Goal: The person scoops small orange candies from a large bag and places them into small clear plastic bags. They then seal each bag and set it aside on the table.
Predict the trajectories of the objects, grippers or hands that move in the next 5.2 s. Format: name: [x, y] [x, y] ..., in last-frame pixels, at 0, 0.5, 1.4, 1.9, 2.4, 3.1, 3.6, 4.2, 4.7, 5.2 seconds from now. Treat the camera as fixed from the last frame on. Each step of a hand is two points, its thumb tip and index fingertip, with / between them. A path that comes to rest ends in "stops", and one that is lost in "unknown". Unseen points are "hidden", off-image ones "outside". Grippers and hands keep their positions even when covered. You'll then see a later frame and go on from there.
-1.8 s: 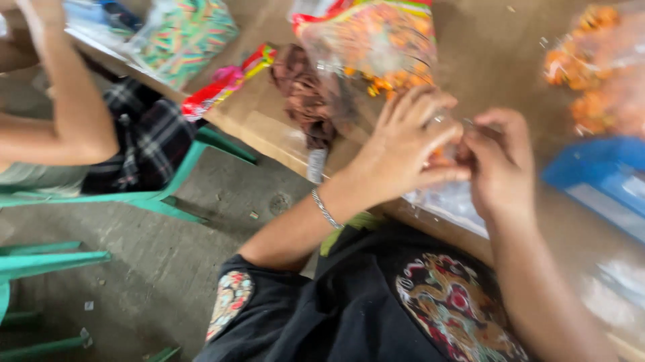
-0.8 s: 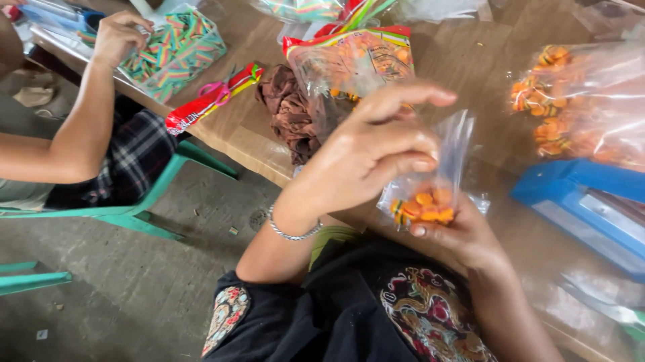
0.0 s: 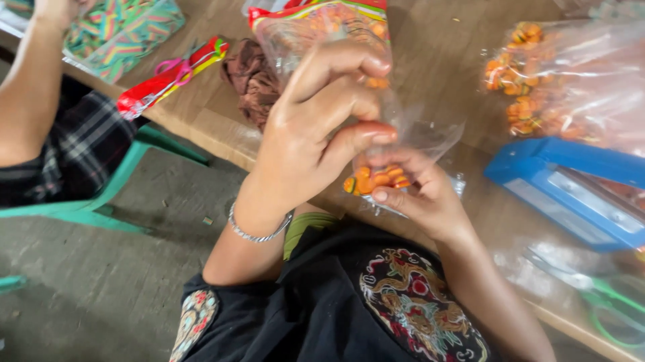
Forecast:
small clear plastic bag of orange candies: [398, 164] [405, 173] [550, 99] hidden hidden hidden hidden hidden hidden hidden
small clear plastic bag: hidden hidden [427, 140] [427, 140] [427, 140] [425, 139] [437, 163] [385, 216] [429, 152] [431, 152]
left hand: [386, 124]/[367, 127] [367, 168]/[373, 113] [316, 144]/[320, 131] [335, 157]/[334, 146] [336, 161]/[335, 153] [343, 169]/[343, 158] [378, 182]/[377, 133] [395, 186]/[393, 184] [457, 208]/[440, 173] [415, 177]/[412, 178]
right hand: [374, 197]/[375, 161] [407, 161]/[411, 158] [588, 94]/[611, 92] [419, 193]/[415, 163] unknown

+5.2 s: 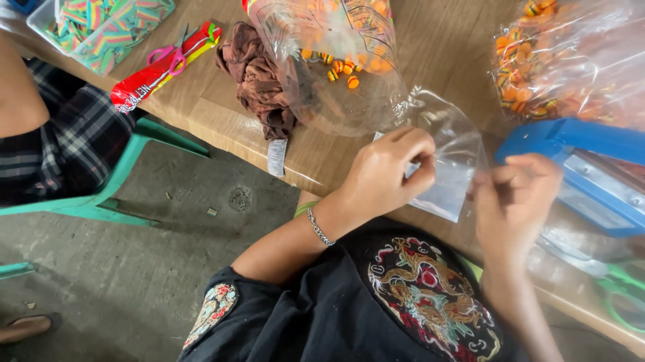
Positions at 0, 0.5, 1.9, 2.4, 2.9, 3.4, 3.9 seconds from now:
small clear plastic bag: [445, 136] [462, 131] [456, 137] stops
left hand: [426, 164]/[424, 164] [393, 114]/[389, 110] [348, 101]/[347, 93] [373, 130]/[379, 112] [334, 80]/[349, 86] [337, 96]/[360, 100] [343, 71]/[351, 73]
right hand: [484, 180]/[502, 174] [497, 146]/[497, 144] [492, 149]/[493, 148] stops

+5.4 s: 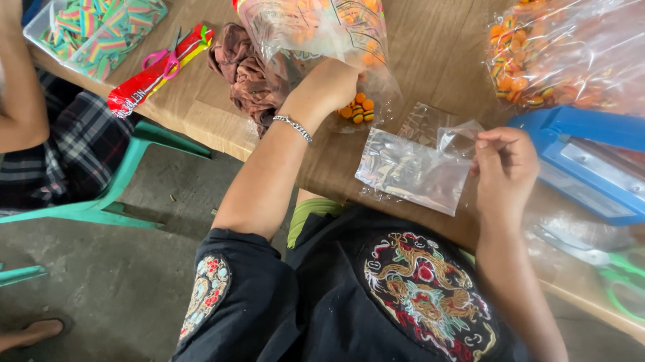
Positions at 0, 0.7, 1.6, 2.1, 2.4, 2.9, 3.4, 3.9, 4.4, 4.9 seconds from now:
small clear plastic bag: [443, 131] [444, 132] [444, 131] [443, 134] [458, 138] [441, 127] [435, 129] [410, 143] [402, 159] [398, 157]
handful of orange candies: [357, 108] [357, 108] [361, 107] [362, 98] [348, 89] [349, 87] [365, 111] [404, 104] [429, 107] [430, 99]
left hand: [335, 86]/[360, 88] [352, 76]/[359, 73] [380, 127]/[364, 73] [365, 100]/[367, 85] [361, 74]/[359, 84] [367, 68]/[360, 77] [365, 115]/[367, 117] [414, 119]/[419, 111] [444, 127]/[431, 114] [452, 117]/[434, 105]
right hand: [484, 141]/[485, 140] [486, 142]/[486, 142] [484, 142]/[484, 141] [483, 142]/[483, 141] [494, 137]/[497, 133] [472, 118]/[474, 117] [466, 117]/[466, 118] [445, 109]/[449, 110] [435, 114]/[433, 114] [430, 105]/[427, 113]

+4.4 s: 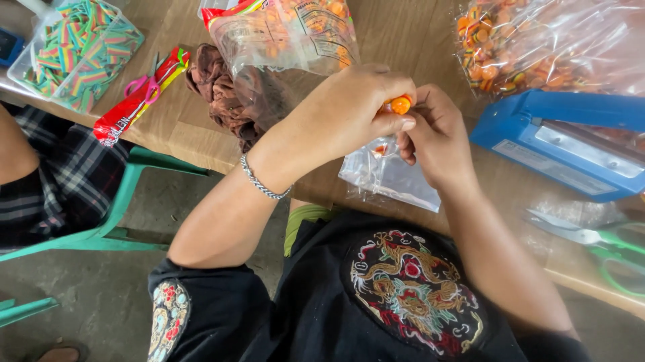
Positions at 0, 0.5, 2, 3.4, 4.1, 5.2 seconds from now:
small clear plastic bag: [377, 159] [373, 156] [373, 159] [379, 154] [429, 110] hidden
handful of orange candies: [397, 105] [399, 97] [381, 116] [379, 147] [406, 129] hidden
left hand: [410, 124]/[397, 112] [419, 112]/[400, 103] [389, 123]/[388, 112] [399, 90]/[414, 92] [398, 111]/[397, 114] [311, 137]/[323, 122]
right hand: [404, 111]/[401, 111] [398, 103]/[397, 111] [400, 109]/[390, 113] [398, 114]/[398, 119] [479, 75]/[477, 65] unknown

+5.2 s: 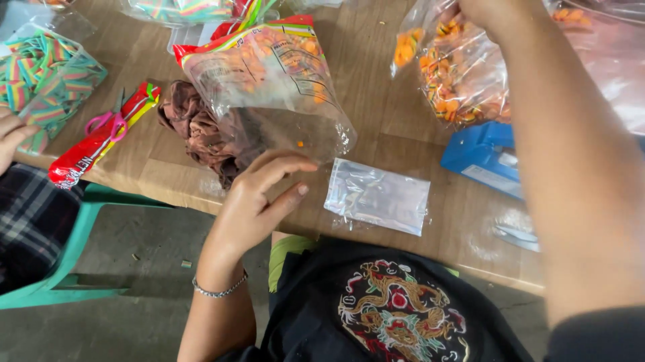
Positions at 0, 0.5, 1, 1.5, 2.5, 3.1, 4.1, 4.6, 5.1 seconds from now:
small clear plastic bag: hidden hidden hidden [383, 200] [390, 197] [392, 188] [398, 186] [417, 192] [412, 155]
crumpled brown cloth: [200, 129] [200, 129] [200, 129] [200, 129] [213, 141] [205, 141] [217, 144] [199, 155] [199, 155]
left hand: [304, 184]/[315, 169] [284, 184]/[295, 174] [308, 186]/[309, 174] [262, 161]/[331, 150] [195, 109]/[188, 120] [179, 122]/[179, 126] [199, 140]/[172, 106] [330, 188]/[333, 171] [445, 213]/[428, 191]

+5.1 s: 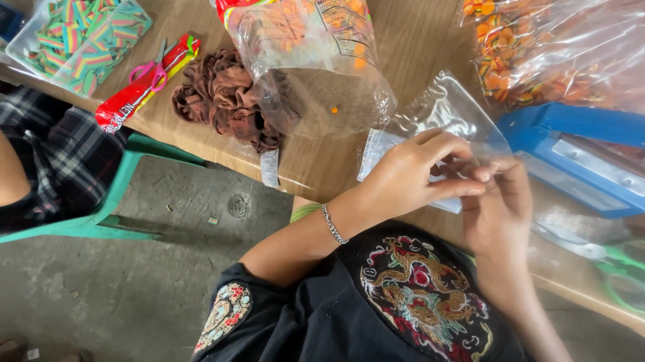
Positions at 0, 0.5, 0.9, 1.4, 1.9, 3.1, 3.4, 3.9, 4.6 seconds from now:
small clear plastic bag: [451, 123] [466, 150] [480, 127] [467, 125] [466, 121] stops
left hand: [479, 189]/[464, 163] [444, 157]/[442, 157] [431, 150]/[427, 150] [321, 60]/[320, 55] [307, 66]/[315, 55] [323, 100]/[325, 103] [332, 95]/[331, 103] [333, 98]/[322, 109] [333, 114]/[331, 120]
right hand: [481, 176]/[485, 175] [478, 170]/[490, 166] [502, 147]/[512, 142] [488, 142]/[488, 140] [489, 142]/[490, 140] [486, 145]/[485, 142] stops

